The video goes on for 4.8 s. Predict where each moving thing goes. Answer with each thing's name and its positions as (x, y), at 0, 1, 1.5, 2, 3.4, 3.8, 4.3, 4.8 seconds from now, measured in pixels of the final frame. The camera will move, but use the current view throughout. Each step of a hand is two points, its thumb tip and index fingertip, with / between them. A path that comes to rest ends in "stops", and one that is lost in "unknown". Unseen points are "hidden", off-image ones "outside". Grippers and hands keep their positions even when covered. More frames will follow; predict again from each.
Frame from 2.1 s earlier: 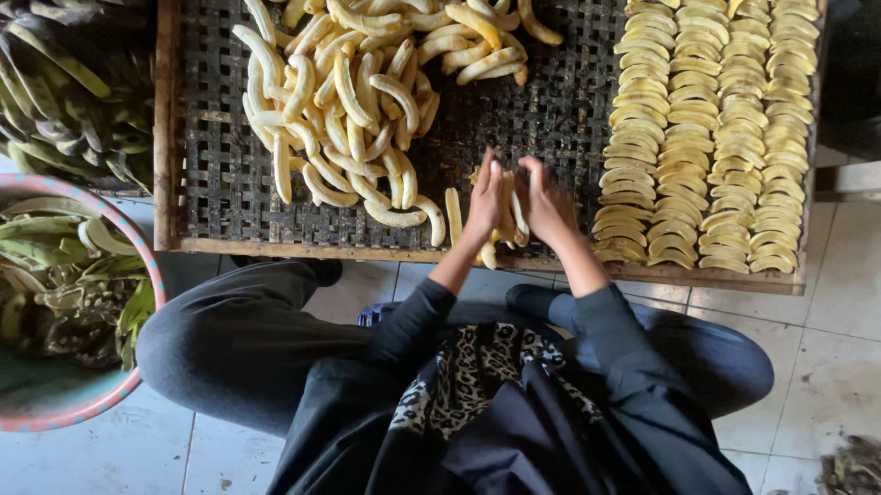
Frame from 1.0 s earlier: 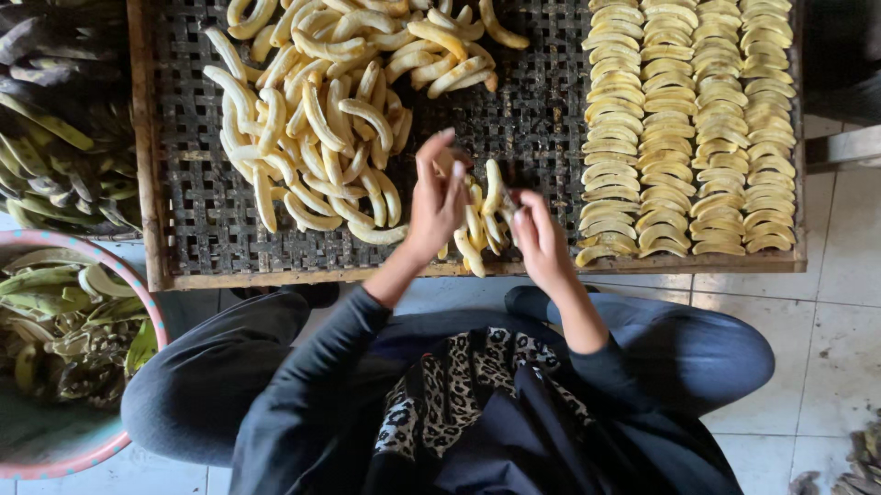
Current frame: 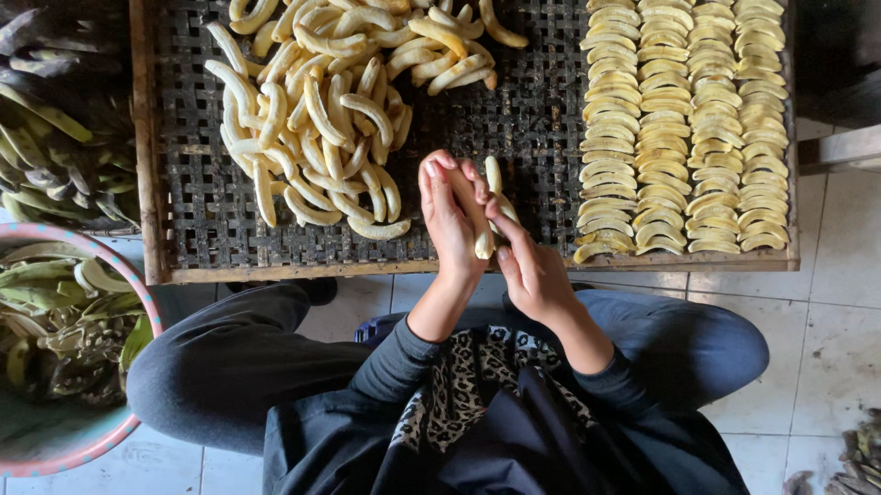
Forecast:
knife with turquoise handle: hidden hidden (504, 35) (520, 116) hidden hidden (496, 84) (455, 81)
pale peeled banana: (471, 210) (488, 192) hidden hidden hidden hidden hidden hidden
peeled banana with brownish end: (497, 26) (497, 26) (497, 26) (481, 104) (485, 208) (494, 203) (487, 172) hidden
long peeled banana: (457, 71) (457, 71) (457, 71) (457, 71) (457, 71) (457, 71) (457, 71) (445, 88)
left hand: (429, 166)/(451, 167) (477, 161)/(490, 151) (508, 171)/(505, 136) (462, 122)/(462, 104) (442, 167)/(465, 164) (473, 160)/(487, 161) (472, 129)/(483, 114) (444, 144)/(434, 129)
right hand: (504, 251)/(499, 213) (500, 184)/(500, 161) (493, 43)/(498, 2) (507, 101)/(496, 111) (507, 215)/(494, 185) (509, 190)/(502, 161) (495, 96)/(499, 66) (453, 91)/(458, 75)

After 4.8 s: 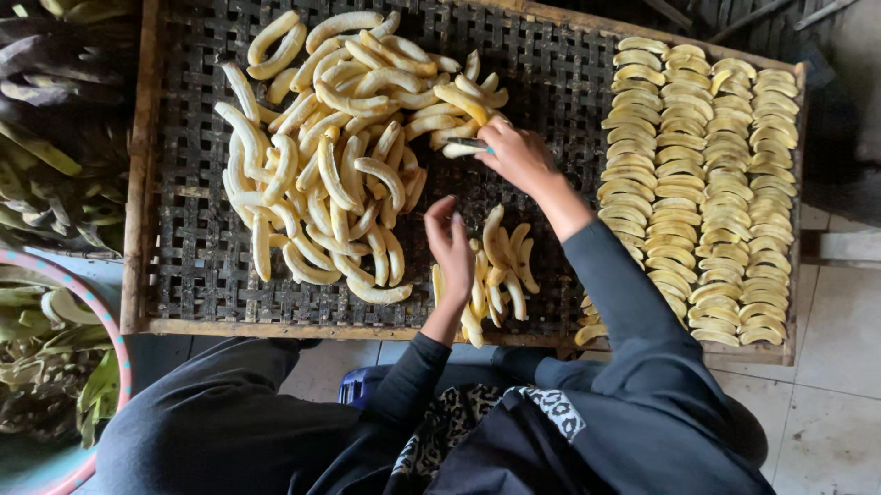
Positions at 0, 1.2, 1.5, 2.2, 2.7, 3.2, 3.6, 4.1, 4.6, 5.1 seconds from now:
knife with turquoise handle: (478, 146) hidden hidden hidden hidden (459, 117) (460, 46) (460, 105) (460, 64) (468, 168)
long peeled banana: (465, 147) (478, 299) (494, 301) (496, 247) (503, 225) hidden hidden hidden hidden hidden
small peeled banana: hidden (486, 159) (486, 159) (486, 159) (481, 146) (521, 213) stops
short yellow peeled banana: hidden hidden hidden hidden (480, 111) (439, 122) (210, 113) (200, 147) stops
orange-tinged peeled banana: (463, 102) (463, 102) (463, 102) (463, 102) (463, 102) (463, 102) (463, 102) (459, 99) (266, 103) (248, 119)
thick pale peeled banana: hidden hidden hidden hidden hidden hidden hidden hidden (465, 85) (435, 194)
left hand: (458, 213)/(449, 194) (434, 260)/(451, 258) (457, 260)/(475, 260) (474, 219)/(495, 200) (496, 215)/(492, 193) (464, 211)/(463, 203) (453, 204)/(450, 199) (442, 201)/(442, 196) (434, 198)/(435, 192) (416, 197)/(440, 182)
right hand: (475, 156)/(482, 140) (512, 348)/(505, 317) (517, 326)/(507, 294) (508, 227)/(509, 198) (475, 147)/(487, 126) (437, 142)/(453, 127) (443, 55)/(446, 59) (458, 117)/(469, 90) (441, 87)/(457, 61) (443, 221)/(437, 209)

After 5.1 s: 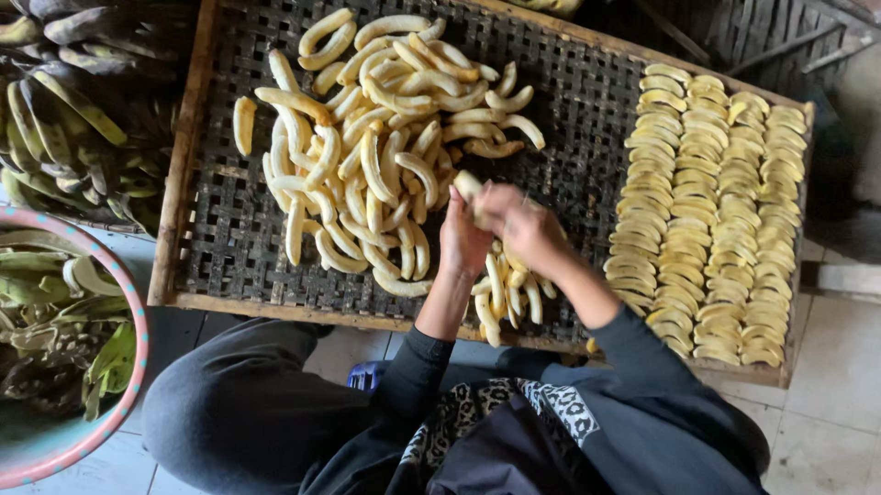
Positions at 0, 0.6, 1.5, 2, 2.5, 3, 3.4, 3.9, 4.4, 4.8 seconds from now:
knife with turquoise handle: (511, 167) (522, 338) hidden hidden hidden (552, 141) (547, 188) (541, 254) (524, 333) (525, 333)
thick pale peeled banana: (472, 190) (474, 268) (501, 305) (507, 290) (512, 263) (528, 217) hidden hidden hidden hidden
curved peeled banana: (524, 128) (524, 128) (524, 128) (524, 128) (524, 128) (524, 128) (525, 125) (492, 232) (494, 278) (498, 285)
left hand: (451, 192)/(473, 181) (424, 242)/(452, 221) (453, 253)/(472, 252) (478, 239)/(492, 245) (498, 226)/(514, 218) (531, 206)/(525, 188) (517, 214)/(516, 192) (473, 213)/(476, 187) (448, 243)/(472, 240) (461, 239)/(478, 247)
right hand: (481, 216)/(478, 203) (532, 348)/(524, 315) (530, 322)/(523, 289) (522, 285)/(524, 259) (534, 249)/(537, 228) (531, 143)/(549, 121) (531, 132)/(544, 122) (514, 260)/(523, 267) (534, 344)/(530, 306) (527, 335)/(525, 299)

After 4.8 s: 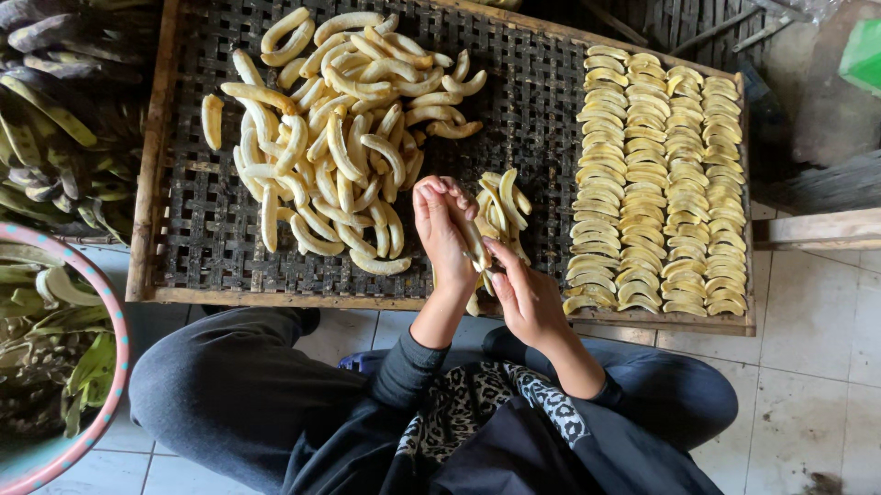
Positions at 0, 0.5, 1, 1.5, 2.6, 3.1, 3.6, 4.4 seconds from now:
knife with turquoise handle: (494, 271) (507, 202) (517, 153) (523, 116) hidden (484, 268) (469, 274) hidden
curved peeled banana: (467, 234) (484, 237) (494, 229) (498, 196) hidden hidden hidden hidden
yellowish peeled banana: hidden (436, 109) (436, 109) (436, 109) (457, 164) (436, 209) (433, 216) (450, 230)
left hand: (427, 188)/(443, 194) (448, 189)/(463, 194) (472, 193)/(485, 192) (487, 172)/(497, 158) (416, 159)/(430, 148) (384, 187)/(402, 155) (385, 191)/(403, 183) (405, 191)/(427, 188)
right hand: (497, 272)/(491, 239) (504, 241)/(494, 208) (497, 217)/(501, 193) (532, 135)/(536, 108) (473, 178)/(456, 162) (494, 278)/(489, 244) (482, 279)/(473, 245) (481, 256)/(472, 220)

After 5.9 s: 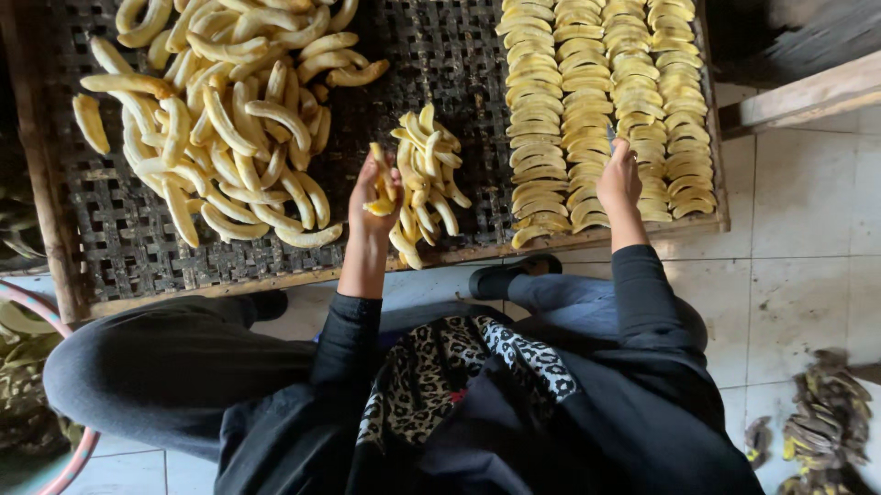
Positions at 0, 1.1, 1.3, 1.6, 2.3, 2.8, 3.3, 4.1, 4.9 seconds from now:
knife with turquoise handle: (613, 138) (605, 171) (605, 171) (605, 171) (605, 171) (605, 171) (603, 165) (601, 155) (623, 138)
short yellow peeled banana: (91, 122) (91, 122) (91, 122) (91, 122) (91, 122) (91, 122) (91, 122) hidden (60, 114)
yellowish peeled banana: (381, 182) (335, 227) (337, 227) (338, 227) (339, 222) (361, 208) hidden hidden hidden
left hand: (371, 155)/(377, 143) (322, 214)/(317, 203) (324, 215)/(320, 203) (323, 214)/(319, 202) (325, 209)/(321, 198) (357, 204)/(345, 184) (390, 183)/(368, 158) (83, 87)/(74, 79) (62, 94)/(21, 72)
right hand: (605, 165)/(615, 138) (431, 153)/(440, 161) (400, 151)/(399, 146) (422, 121)/(420, 122) (394, 122)/(401, 118) (410, 134)/(409, 121) (546, 121)/(552, 115) (594, 161)/(599, 155) (619, 149)/(629, 119)

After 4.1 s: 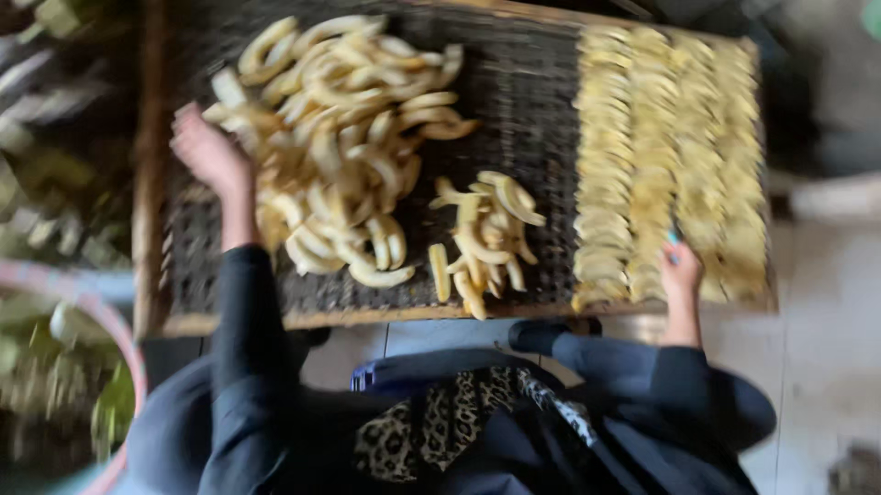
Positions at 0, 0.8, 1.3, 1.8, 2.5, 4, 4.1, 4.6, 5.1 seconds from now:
knife with turquoise handle: (673, 237) (692, 222) (603, 233) hidden hidden (666, 265) stops
short yellow peeled banana: hidden (186, 139) (513, 190) (548, 242) (561, 259) (549, 300) (543, 299) (551, 295) (547, 305)
left hand: (209, 116)/(202, 108) (195, 123)/(165, 100) (517, 186)/(519, 173) (521, 211)/(539, 207) (544, 229)/(559, 226) (562, 277)/(578, 282) (553, 278)/(572, 283) (505, 276)/(513, 278) (503, 270)/(506, 265)
right hand: (660, 239)/(665, 233) (684, 230)/(697, 203) (599, 254)/(603, 225) (589, 304)/(585, 269) (585, 287)/(584, 254) (572, 302)/(567, 282) (565, 304)/(555, 286) (560, 298)/(553, 291) (548, 298)/(549, 297)

